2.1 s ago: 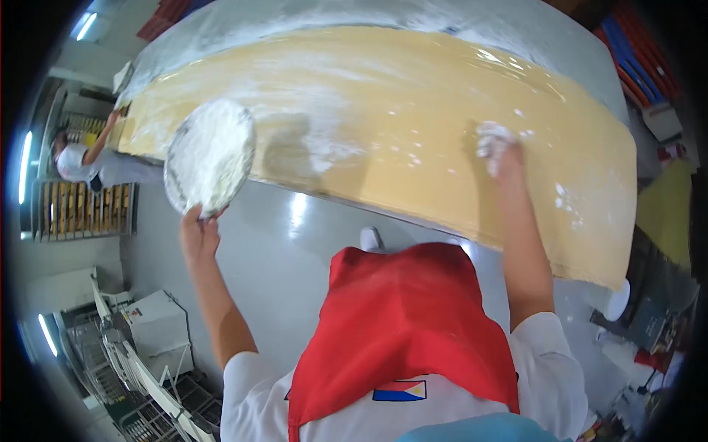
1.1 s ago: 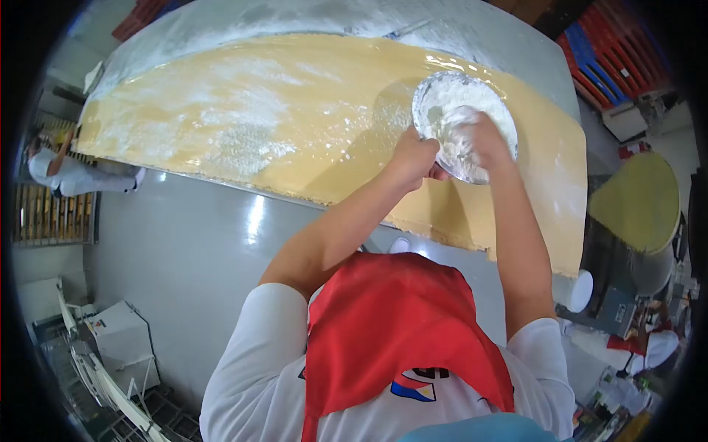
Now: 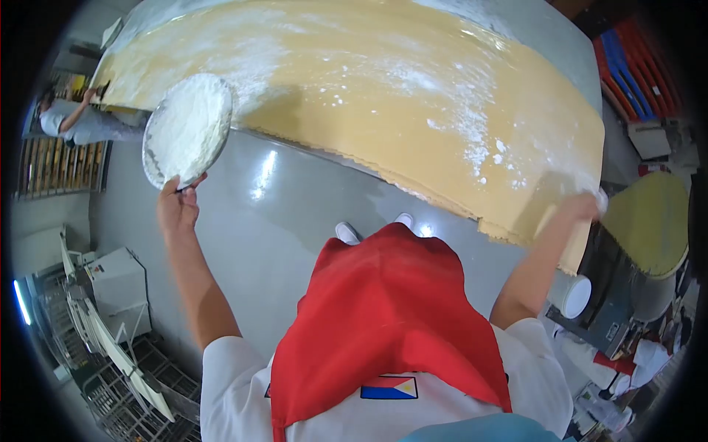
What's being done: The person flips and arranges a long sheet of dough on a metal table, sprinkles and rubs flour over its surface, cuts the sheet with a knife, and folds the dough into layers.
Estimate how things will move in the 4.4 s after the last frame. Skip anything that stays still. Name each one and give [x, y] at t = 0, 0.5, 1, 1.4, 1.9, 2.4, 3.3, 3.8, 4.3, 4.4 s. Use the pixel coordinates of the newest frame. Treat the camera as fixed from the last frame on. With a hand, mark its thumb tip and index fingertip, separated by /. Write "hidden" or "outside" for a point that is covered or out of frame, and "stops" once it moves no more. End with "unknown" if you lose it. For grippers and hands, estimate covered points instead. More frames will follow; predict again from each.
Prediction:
round metal dish of flour: [188, 130] [163, 164] [230, 18] outside outside stops
long knife with blue handle: outside outside outside outside outside [547, 85] [594, 203] [552, 262] [564, 262] [566, 262]
long yellow dough sheet: [348, 94] [348, 94] [348, 94] [348, 94] [348, 94] [348, 94] [413, 123] [446, 142] [452, 136] [454, 137]
left hand: [177, 176]/[181, 169] [161, 213]/[162, 206] [205, 43]/[209, 42] outside outside [427, 4]/outside [535, 74]/[526, 63] [571, 89]/[557, 70] [574, 100]/[556, 90] [572, 97]/[557, 90]
right hand: [571, 164]/[565, 156] [556, 115]/[553, 109] [434, 12]/[448, 6] [406, 1]/outside outside [542, 76]/[537, 76] [577, 217]/[586, 214] [564, 245]/[561, 259] [574, 245]/[573, 250] [574, 247]/[574, 250]

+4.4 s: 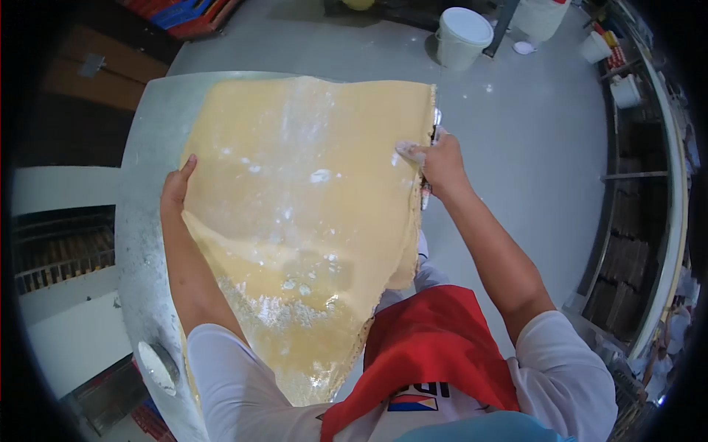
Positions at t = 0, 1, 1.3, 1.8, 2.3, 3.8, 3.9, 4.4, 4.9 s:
long knife with blue handle: [431, 144] [398, 140] [239, 210] [222, 201] [376, 282] [154, 257] stops
long yellow dough sheet: [297, 265] [277, 317] [277, 317] [277, 317] [277, 317] [271, 345] [280, 347] [253, 377] [250, 381]
left hand: [196, 155]/[200, 168] [194, 246]/[183, 240] [201, 254]/[186, 244] [181, 258]/[175, 248] [188, 273]/[167, 269] [168, 271]/[157, 273] [184, 291]/[167, 292] [304, 366]/[310, 361] [306, 374]/[297, 370]
right hand: [404, 151]/[411, 140] [417, 203]/[405, 164] [264, 280]/[227, 251] [233, 273]/[206, 250] [431, 338]/[396, 316] [336, 332]/[343, 306] [336, 338]/[347, 315] [326, 371]/[321, 351] [262, 303]/[276, 303]

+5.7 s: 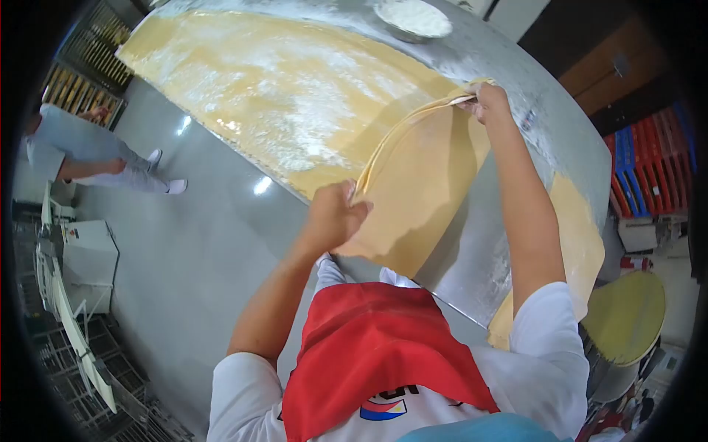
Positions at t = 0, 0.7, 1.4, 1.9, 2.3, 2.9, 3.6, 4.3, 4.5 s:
long yellow dough sheet: [321, 127] [290, 103] [299, 102] [276, 65] [263, 71] [248, 67] [226, 52] [214, 56] [213, 53]
left hand: [366, 205]/[355, 199] [288, 148]/[282, 124] [386, 219]/[376, 184] [197, 80]/[216, 72] [182, 73]/[191, 73] [268, 126]/[257, 100] [168, 55]/[177, 50] [154, 65]/[154, 62] [178, 63]/[176, 54]
right hand: [467, 86]/[466, 85] [353, 72]/[369, 58] [445, 106]/[451, 107] outside outside [324, 38]/[339, 34] outside [206, 17]/[212, 10] [197, 42]/[202, 34]

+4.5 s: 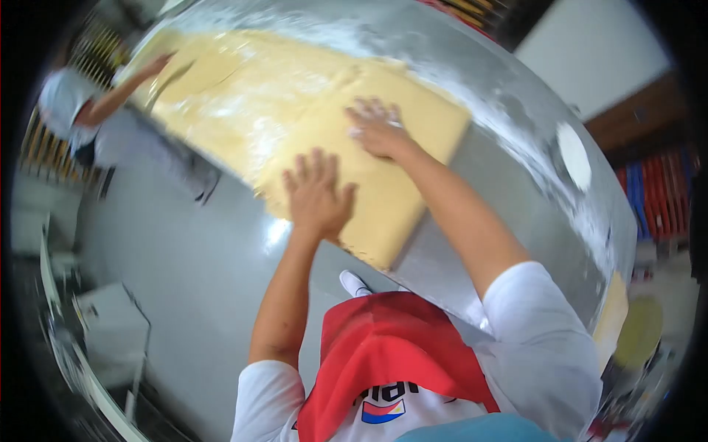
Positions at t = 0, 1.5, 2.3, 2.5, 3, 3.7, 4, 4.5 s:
long yellow dough sheet: [321, 122] [303, 111] stops
left hand: [347, 183]/[329, 154] [384, 208]/[350, 181] [302, 404]/[303, 406] [308, 400]/[304, 399] [296, 393]/[294, 393] [326, 412]/[319, 411] [326, 409]/[316, 408] [307, 404]/[296, 401]
right hand: [355, 131]/[353, 111] [476, 220]/[476, 200] [342, 190]/[340, 164] [340, 184]/[341, 160] unknown

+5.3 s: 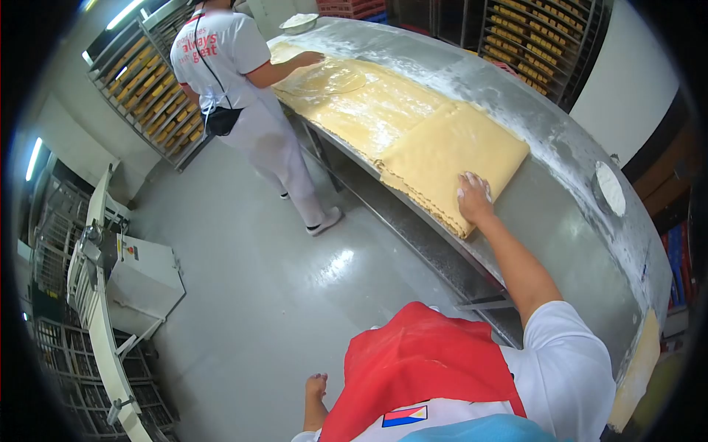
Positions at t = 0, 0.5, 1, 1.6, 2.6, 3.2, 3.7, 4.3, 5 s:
left hand: [326, 374]/[319, 374] [326, 375]/[316, 372] [330, 374]/[317, 371] [329, 376]/[317, 372] [338, 379]/[325, 377] [337, 377]/[324, 375] [335, 376]/[321, 372] [325, 372]/[316, 367] [307, 363]/[299, 363]

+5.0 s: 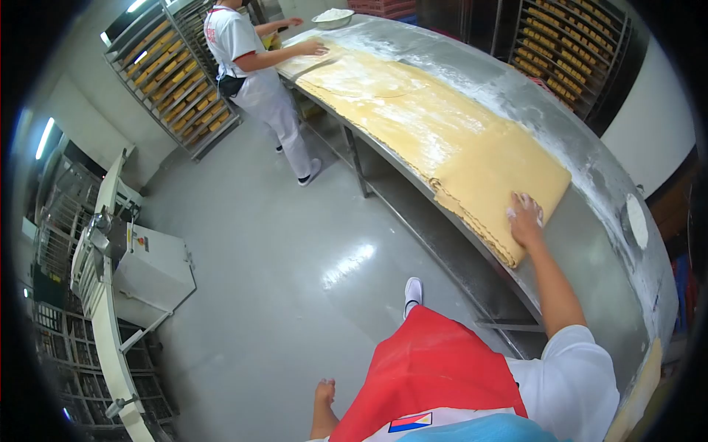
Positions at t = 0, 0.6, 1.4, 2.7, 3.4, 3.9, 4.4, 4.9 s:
long knife with blue handle: [658, 298] [658, 298] [658, 298] [658, 298] [658, 298] [658, 293] [637, 259] [541, 160]
left hand: [334, 380]/[324, 378] [307, 321]/[298, 320] [301, 285]/[295, 286] [477, 172]/[479, 156] [528, 210]/[524, 190] [532, 205]/[521, 185] [535, 209]/[525, 188] [327, 324]/[316, 313]
right hand: [511, 211]/[516, 193] [512, 180]/[515, 162] [508, 176]/[512, 160] [570, 250]/[578, 243] [646, 318]/[648, 317] [654, 306]/[657, 302] [636, 270]/[642, 265] [553, 185]/[558, 168]

